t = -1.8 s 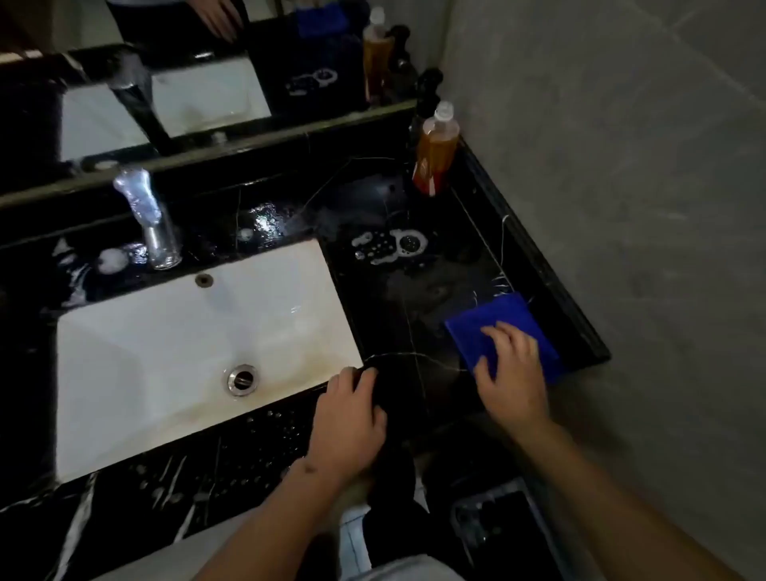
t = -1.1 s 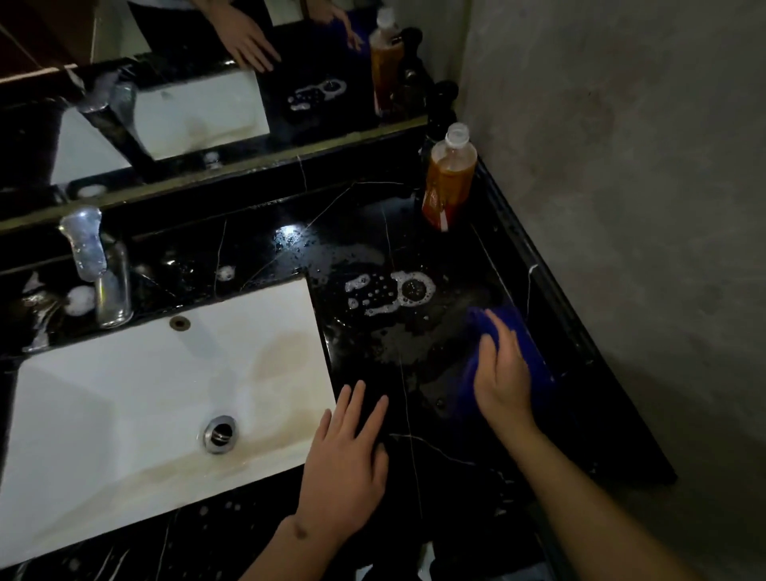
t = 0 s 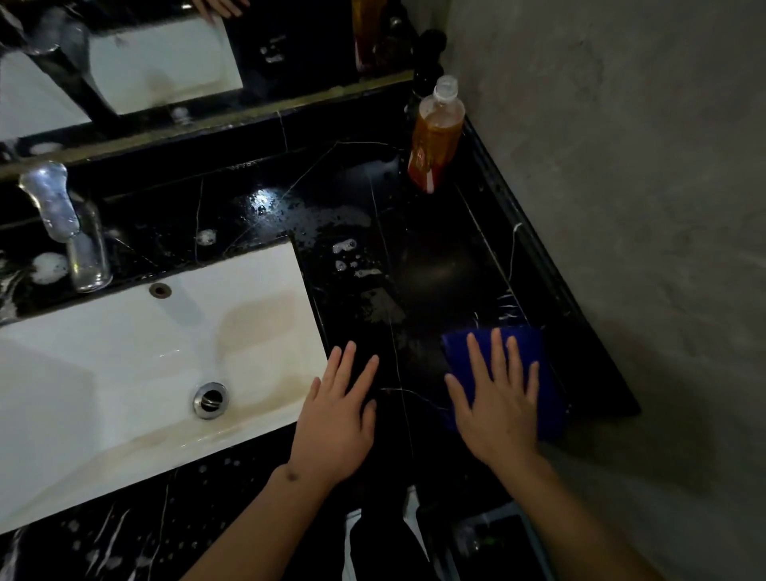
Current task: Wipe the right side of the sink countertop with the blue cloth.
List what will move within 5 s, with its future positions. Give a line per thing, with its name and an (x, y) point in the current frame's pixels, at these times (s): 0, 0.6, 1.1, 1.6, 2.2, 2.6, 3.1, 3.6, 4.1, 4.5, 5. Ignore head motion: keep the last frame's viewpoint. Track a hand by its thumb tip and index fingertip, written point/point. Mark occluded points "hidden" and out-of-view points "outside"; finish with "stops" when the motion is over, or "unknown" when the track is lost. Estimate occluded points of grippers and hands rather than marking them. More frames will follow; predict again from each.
blue cloth: (503, 383) (461, 266) (483, 407) (417, 290) (421, 415) (367, 290) (404, 437) (447, 288) (426, 382) (397, 287) (465, 323)
left hand: (374, 398)/(375, 351) (370, 407)/(377, 350) (380, 399)/(376, 349) (364, 422)/(354, 375) (334, 468)/(327, 416) (332, 464)/(328, 412) (315, 463)/(319, 420) (313, 464)/(319, 420) (316, 471)/(320, 424) stops
right hand: (455, 376)/(479, 336) (424, 261)/(430, 232) (441, 413)/(451, 371) (373, 284)/(383, 251) (377, 420)/(375, 377) (325, 289)/(331, 256) (359, 453)/(365, 405) (401, 276)/(424, 248) (384, 393)/(389, 351) (353, 283)/(366, 251) (425, 322)/(435, 288)

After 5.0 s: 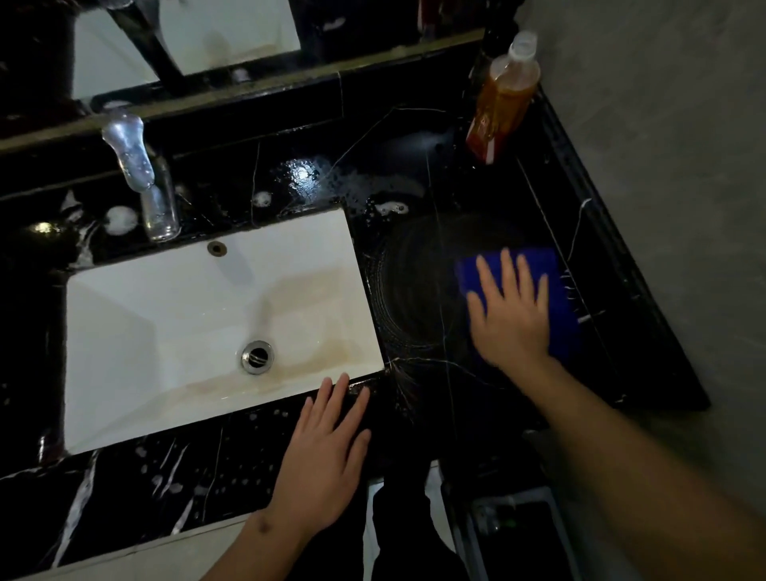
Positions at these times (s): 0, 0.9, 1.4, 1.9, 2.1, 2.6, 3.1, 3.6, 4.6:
blue cloth: (517, 302) (450, 304) (422, 298) (481, 392) (460, 290) (401, 198) (459, 405) (412, 192) (448, 339)
left hand: (365, 428)/(366, 384) (357, 426)/(365, 386) (346, 438)/(364, 381) (351, 434)/(365, 386) (359, 428)/(366, 383) (368, 425)/(366, 378) (377, 436)/(364, 385) (379, 434)/(364, 380) (341, 339)/(329, 292)
right hand: (475, 297)/(487, 264) (410, 311)/(413, 276) (379, 301)/(385, 265) (439, 402)/(438, 358) (419, 290)/(427, 256) (363, 207)/(371, 178) (420, 420)/(424, 374) (372, 196)/(381, 167) (407, 336)/(416, 301)

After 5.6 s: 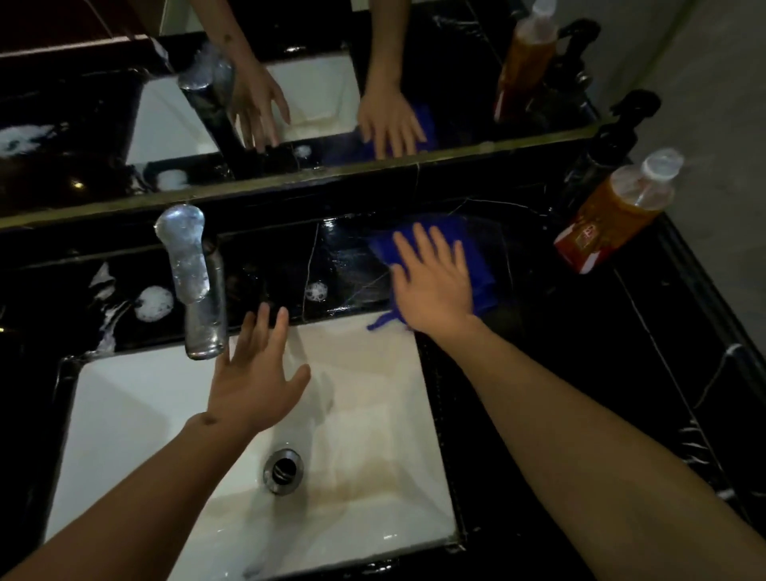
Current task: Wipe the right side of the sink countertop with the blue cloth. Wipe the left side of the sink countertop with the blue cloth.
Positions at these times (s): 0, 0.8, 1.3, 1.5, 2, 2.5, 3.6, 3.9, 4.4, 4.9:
blue cloth: (434, 268) (393, 261) (483, 319) (484, 436) outside outside outside outside (526, 432) (489, 273)
left hand: (307, 360)/(278, 304) (280, 376)/(257, 320) (286, 376)/(260, 313) (292, 385)/(260, 316) (290, 385)/(263, 317) (291, 380)/(262, 315) (290, 385)/(259, 317) stops
right hand: (397, 267)/(403, 235) (352, 261)/(364, 228) (439, 316)/(456, 285) (438, 435)/(452, 385) outside/(483, 542) outside/(565, 573) outside outside/(520, 540) (486, 418)/(504, 370) (451, 260)/(474, 227)

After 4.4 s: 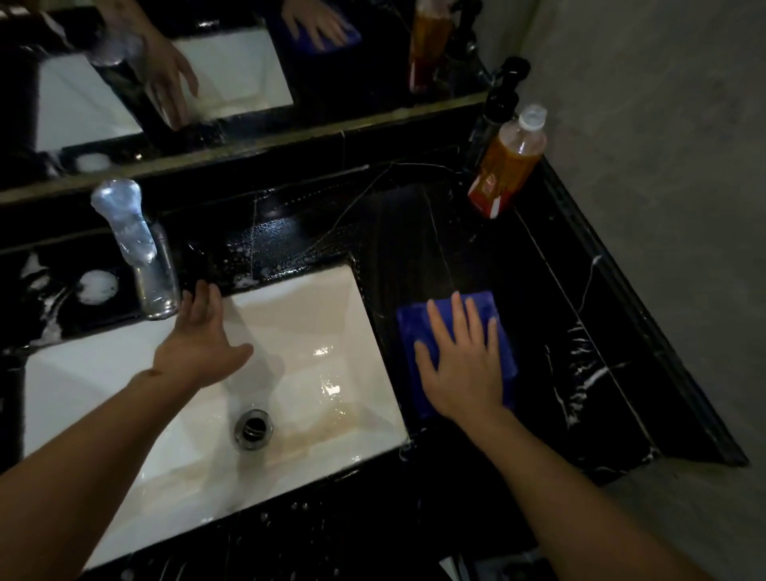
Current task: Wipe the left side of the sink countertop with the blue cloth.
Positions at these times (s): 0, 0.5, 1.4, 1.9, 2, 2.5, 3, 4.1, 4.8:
blue cloth: (456, 351) (417, 226) (284, 241) (331, 246) (284, 263) (192, 315) (183, 314) (143, 278) (130, 283)
left hand: (250, 342)/(210, 285) (254, 344)/(208, 287) (204, 361)/(172, 306) (137, 359)/(109, 304) (128, 361)/(105, 305) (51, 379)/(13, 321) (52, 402)/(13, 335) outside outside
right hand: (423, 344)/(436, 304) (382, 217)/(401, 187) (243, 244)/(254, 208) (291, 240)/(314, 211) (244, 270)/(267, 235) (165, 326)/(156, 288) (157, 311)/(150, 288) (85, 266)/(113, 227) (64, 277)/(85, 241)

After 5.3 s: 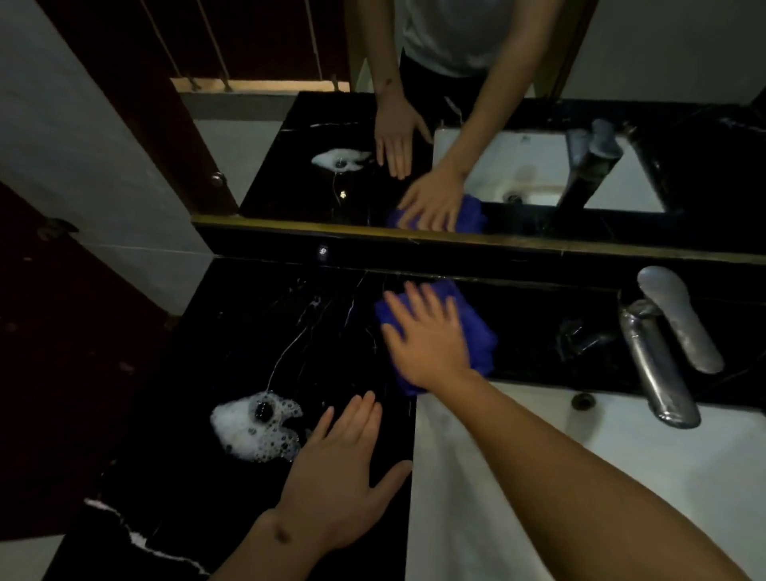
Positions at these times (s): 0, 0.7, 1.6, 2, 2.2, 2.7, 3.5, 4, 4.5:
blue cloth: (436, 334) (364, 315) (403, 354) (345, 497) (302, 480) (352, 364) (259, 556) (301, 345) (353, 432)
left hand: (409, 462)/(381, 391) (210, 483)/(208, 458) (178, 571)/(172, 503) outside/(166, 516) outside/(163, 517) (173, 578)/(158, 518) outside outside outside
right hand: (388, 326)/(394, 294) (314, 302)/(327, 276) (362, 347)/(348, 323) (310, 489)/(290, 436) (273, 456)/(266, 405) (295, 369)/(305, 326) outside/(174, 575) (241, 355)/(258, 318) (308, 478)/(289, 432)

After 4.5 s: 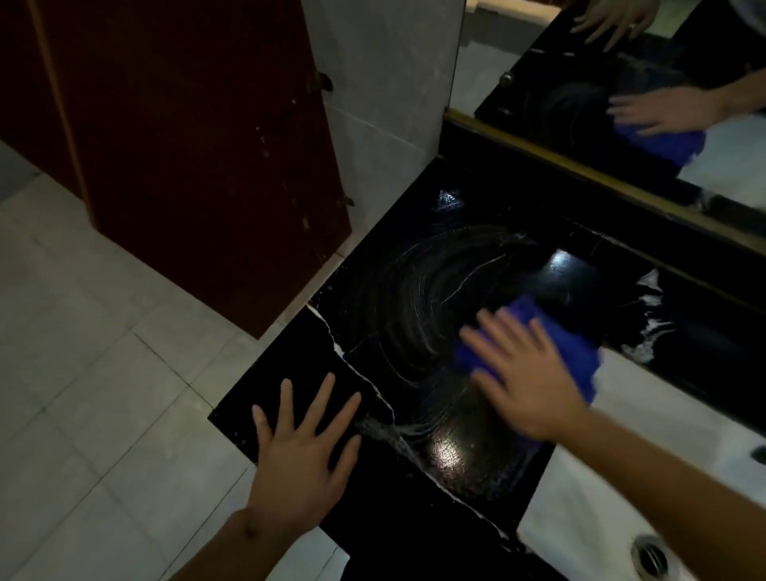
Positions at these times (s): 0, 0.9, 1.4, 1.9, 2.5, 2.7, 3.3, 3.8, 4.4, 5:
blue cloth: (530, 361) (548, 333) (472, 447) (487, 463) (512, 244) (440, 209) (614, 300) (430, 247) (378, 493) (502, 358)
left hand: (356, 439)/(356, 397) (338, 438)/(339, 400) (338, 438)/(340, 399) (333, 408)/(349, 375) (355, 350)/(373, 313) (361, 350)/(379, 314) (362, 350)/(379, 307) (325, 360)/(341, 325) (293, 399)/(315, 370) (304, 407)/(327, 381)
right hand: (475, 376)/(467, 333) (498, 329)/(498, 295) (411, 433)/(426, 387) (437, 443)/(451, 398) (485, 209)/(520, 203) (407, 183)/(429, 168) (585, 258)/(632, 263) (386, 226)/(411, 205) (315, 496)/(332, 442) (454, 322)/(489, 302)

